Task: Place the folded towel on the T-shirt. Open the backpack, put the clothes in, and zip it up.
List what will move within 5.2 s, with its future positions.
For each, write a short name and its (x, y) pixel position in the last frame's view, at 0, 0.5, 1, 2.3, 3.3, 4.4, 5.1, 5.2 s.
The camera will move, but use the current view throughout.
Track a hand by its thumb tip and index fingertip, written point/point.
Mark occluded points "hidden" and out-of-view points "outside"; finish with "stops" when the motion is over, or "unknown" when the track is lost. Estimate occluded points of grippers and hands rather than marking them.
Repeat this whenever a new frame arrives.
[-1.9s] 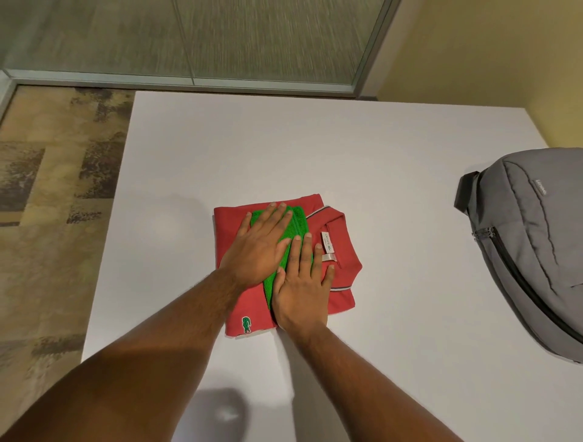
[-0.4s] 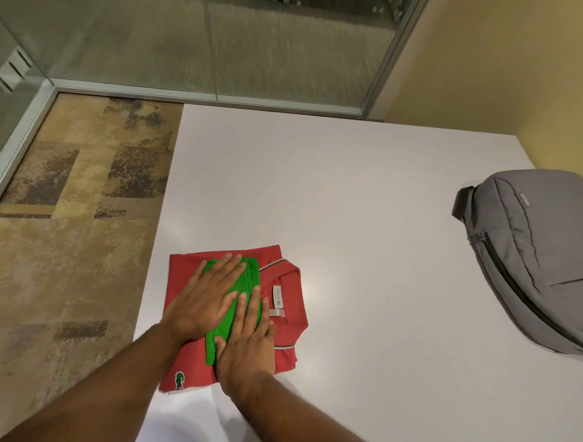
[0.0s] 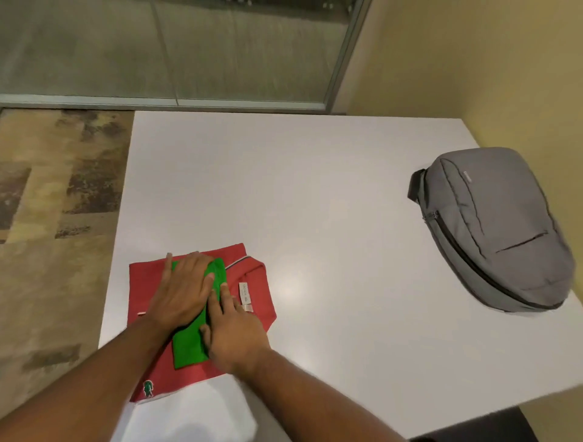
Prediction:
red polo shirt: (196, 317) (181, 306) stops
folded green towel: (198, 312) (185, 308) stops
gray backpack: (494, 228) (494, 228) (494, 228) (468, 229) (375, 246) (330, 281) stops
left hand: (209, 273)/(212, 261) (360, 259)/(351, 249) (466, 265)/(462, 247) (441, 261)/(453, 260) (329, 287)/(345, 283) (272, 347)/(305, 333) (270, 333)/(288, 328) (253, 302)/(265, 300)
right hand: (205, 322)/(215, 287) (383, 278)/(383, 276) (488, 275)/(493, 273) (474, 280)/(493, 270) (377, 302)/(393, 289) unknown

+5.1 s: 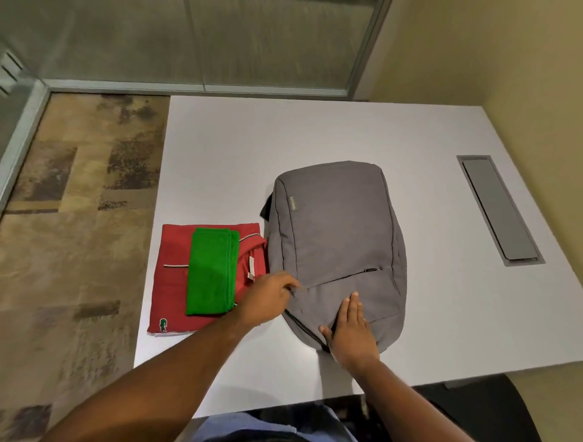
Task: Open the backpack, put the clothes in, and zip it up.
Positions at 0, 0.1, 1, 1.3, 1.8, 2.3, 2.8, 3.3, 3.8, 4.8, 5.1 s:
left hand: (282, 288)/(297, 286) (268, 262)/(279, 261) (264, 249)/(269, 251) (263, 245)/(263, 248) (262, 284)/(267, 288) (290, 333)/(286, 338) (296, 311)/(294, 323) (281, 318)/(294, 323) (324, 330)/(322, 332) (365, 337)/(365, 334) (359, 338)/(360, 334)
right hand: (321, 323)/(350, 296) (320, 322)/(350, 296) (307, 334)/(336, 294) (308, 333)/(335, 295) (304, 327)/(335, 295) (294, 327)/(329, 296) (305, 331)/(306, 334) (334, 350)/(334, 351) (391, 346)/(385, 341) (428, 283)/(426, 287) (425, 260)/(421, 263)

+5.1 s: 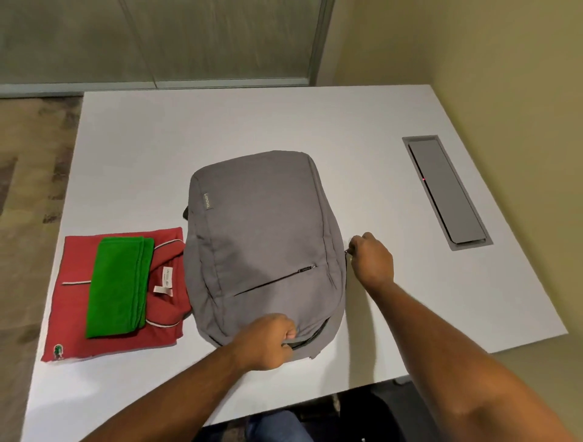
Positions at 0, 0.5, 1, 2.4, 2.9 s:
left hand: (284, 345)/(283, 341) (280, 345)/(283, 339) (279, 344)/(272, 347) (123, 301)/(106, 283) (120, 303)/(109, 281)
right hand: (361, 251)/(357, 255) (357, 233)/(354, 235) (350, 236)/(345, 239) (132, 292)/(153, 261) (120, 256)/(131, 219)

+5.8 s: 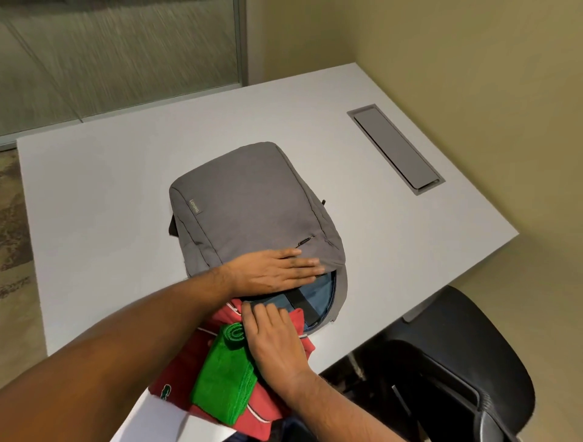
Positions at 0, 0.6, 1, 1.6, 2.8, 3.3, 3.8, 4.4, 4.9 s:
red polo shirt: (232, 365) (238, 363) (268, 327) (273, 281) (298, 270) (286, 264) (279, 263) stops
folded green towel: (228, 374) (233, 375) (272, 345) (294, 298) (326, 287) (291, 285) (280, 277) (273, 258) (277, 267)
left hand: (282, 274)/(316, 270) (254, 268)/(301, 252) (261, 227)/(307, 209) (250, 200)/(300, 180) (245, 188)/(293, 166) (241, 184)/(288, 159) (240, 166)/(287, 143) (248, 180)/(293, 154) (250, 184)/(295, 158)
right hand: (250, 341)/(248, 316) (267, 336)/(254, 307) (300, 310)/(285, 298) (314, 248)/(302, 239) (326, 224)/(308, 219) (309, 262)/(292, 242) (293, 250)/(280, 231) (251, 268)/(263, 236) (285, 272)/(316, 245)

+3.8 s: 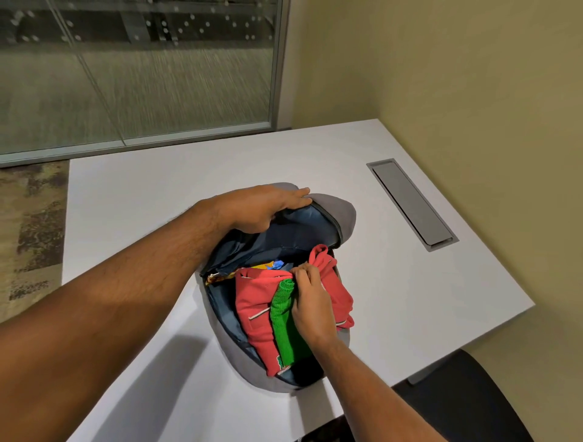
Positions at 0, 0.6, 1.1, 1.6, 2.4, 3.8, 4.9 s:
folded green towel: (287, 322) (281, 300) (285, 310) (285, 310) (285, 310) (285, 310) hidden
left hand: (263, 213)/(308, 197) (268, 226)/(312, 209) (270, 231)/(314, 212) (272, 237)/(316, 219) (270, 238)/(315, 220) (275, 266)/(324, 246) (328, 349)/(324, 345)
right hand: (302, 296)/(292, 276) (260, 308)/(275, 276) (292, 317)/(325, 292) (310, 323)/(312, 319) (340, 326)/(347, 307) (322, 385)/(335, 374) (364, 347)/(348, 332)

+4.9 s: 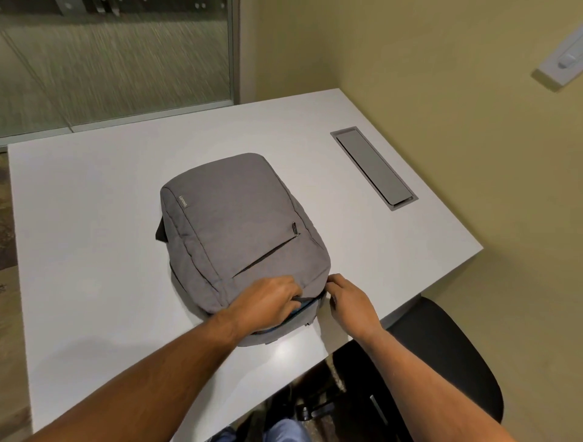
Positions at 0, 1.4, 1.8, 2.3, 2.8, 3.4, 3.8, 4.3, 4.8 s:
left hand: (302, 301)/(299, 299) (266, 236)/(255, 206) (266, 238)/(254, 206) (266, 237)/(253, 206) (266, 236)/(253, 207) (265, 237)/(253, 207) (265, 283)/(268, 274) (279, 336)/(278, 349) (267, 341)/(270, 352)
right hand: (336, 298)/(321, 287) (302, 214)/(291, 206) (315, 223)/(315, 228) (336, 262)/(333, 261) (341, 304)/(330, 299) (272, 395)/(277, 371) (280, 343)/(277, 351) (280, 349)/(276, 352) (280, 333)/(279, 346)

